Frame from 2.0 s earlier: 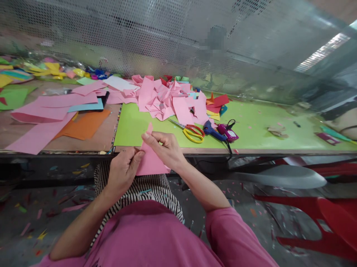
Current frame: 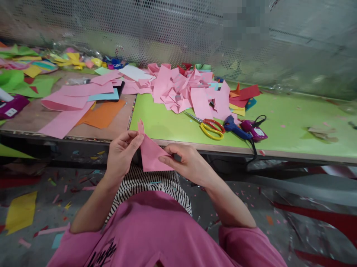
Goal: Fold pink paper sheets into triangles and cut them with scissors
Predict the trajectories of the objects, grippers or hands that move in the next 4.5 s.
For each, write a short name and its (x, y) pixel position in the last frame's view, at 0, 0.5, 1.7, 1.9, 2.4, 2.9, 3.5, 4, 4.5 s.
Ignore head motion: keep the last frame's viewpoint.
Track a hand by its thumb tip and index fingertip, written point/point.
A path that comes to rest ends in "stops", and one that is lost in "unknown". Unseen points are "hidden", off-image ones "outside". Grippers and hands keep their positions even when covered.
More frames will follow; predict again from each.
folded pink paper sheet: (152, 156) (151, 159) (153, 163) (153, 163) (148, 158) (152, 157) (150, 162) (150, 169) (153, 167)
left hand: (144, 135)/(141, 136) (144, 136)/(141, 141) (141, 138)/(141, 143) (142, 138)/(141, 142) (130, 132)/(129, 139) (151, 152)/(143, 151) (143, 160)/(136, 164) (146, 167)/(137, 173) (146, 164)/(137, 174)
right hand: (158, 157)/(167, 163) (159, 159)/(165, 164) (159, 162)/(165, 167) (159, 162)/(164, 167) (164, 161)/(166, 162) (164, 168)/(166, 155) (178, 167)/(183, 167) (171, 178)/(173, 160) (183, 166)/(181, 164)

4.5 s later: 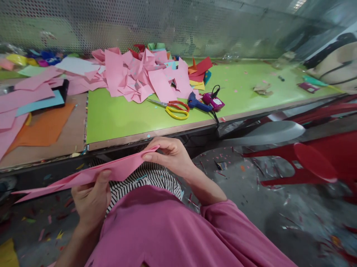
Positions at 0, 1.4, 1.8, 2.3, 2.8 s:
folded pink paper sheet: (114, 169) (119, 160) (125, 157) (131, 163) (129, 163)
left hand: (112, 167)/(105, 181) (107, 149)/(108, 154) (108, 149)/(108, 151) (112, 155)/(113, 160) (102, 156)/(107, 163)
right hand: (140, 159)/(141, 157) (145, 143)/(149, 150) (147, 140)/(152, 147) (152, 141)/(157, 149) (151, 142)/(155, 149)

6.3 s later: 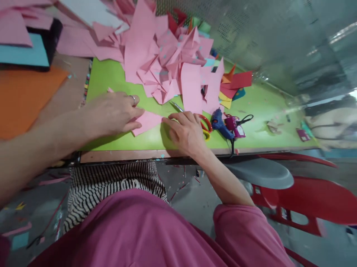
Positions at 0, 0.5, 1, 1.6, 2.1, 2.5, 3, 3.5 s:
folded pink paper sheet: (145, 121) (135, 115) (134, 117) (137, 127) (143, 130) (151, 151) (147, 130) (146, 117)
yellow and red scissors: (204, 125) (204, 125) (204, 125) (204, 125) (204, 125) (204, 125) (204, 125) (191, 121)
left hand: (140, 125)/(138, 121) (128, 124)/(114, 123) (134, 129)/(131, 132) (121, 131)/(120, 133) (132, 117)/(130, 119) (145, 144)/(145, 129) (142, 110)/(143, 113) (134, 100)/(138, 104)
right hand: (170, 125)/(161, 118) (152, 122)/(158, 119) (153, 122)/(149, 124) (162, 131)/(160, 120) (155, 122)/(160, 133) (158, 149)/(163, 149) (187, 139)/(184, 134) (198, 131)/(196, 121)

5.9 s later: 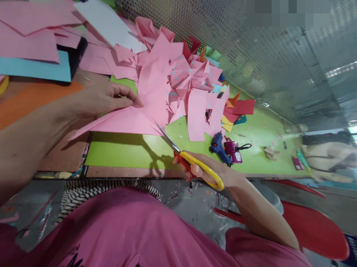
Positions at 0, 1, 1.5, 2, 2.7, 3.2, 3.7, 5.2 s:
folded pink paper sheet: (145, 116) (145, 117) (146, 120) (146, 121) (146, 122) (147, 123) (148, 126) (148, 132)
yellow and red scissors: (190, 160) (188, 161) (185, 161) (185, 160) (181, 158) (180, 157) (178, 157) (176, 158)
left hand: (136, 102)/(139, 104) (137, 103)/(140, 105) (138, 106)/(142, 109) (138, 107)/(142, 108) (140, 110)/(144, 111) (140, 112)/(146, 113) (142, 115)/(146, 116) (144, 122)/(147, 122)
right hand: (192, 168)/(176, 165) (183, 171)/(179, 168) (183, 168)/(176, 167) (178, 167)/(178, 168) (174, 164)/(177, 167) (171, 163)/(174, 166) (171, 162)/(172, 166) (166, 163)/(174, 167)

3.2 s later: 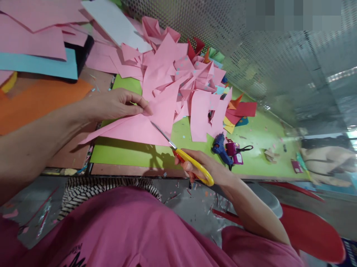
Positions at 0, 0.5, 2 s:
folded pink paper sheet: (152, 123) (153, 126) (152, 132)
left hand: (146, 111)/(150, 113) (148, 115)/(150, 115) (149, 121)/(152, 122)

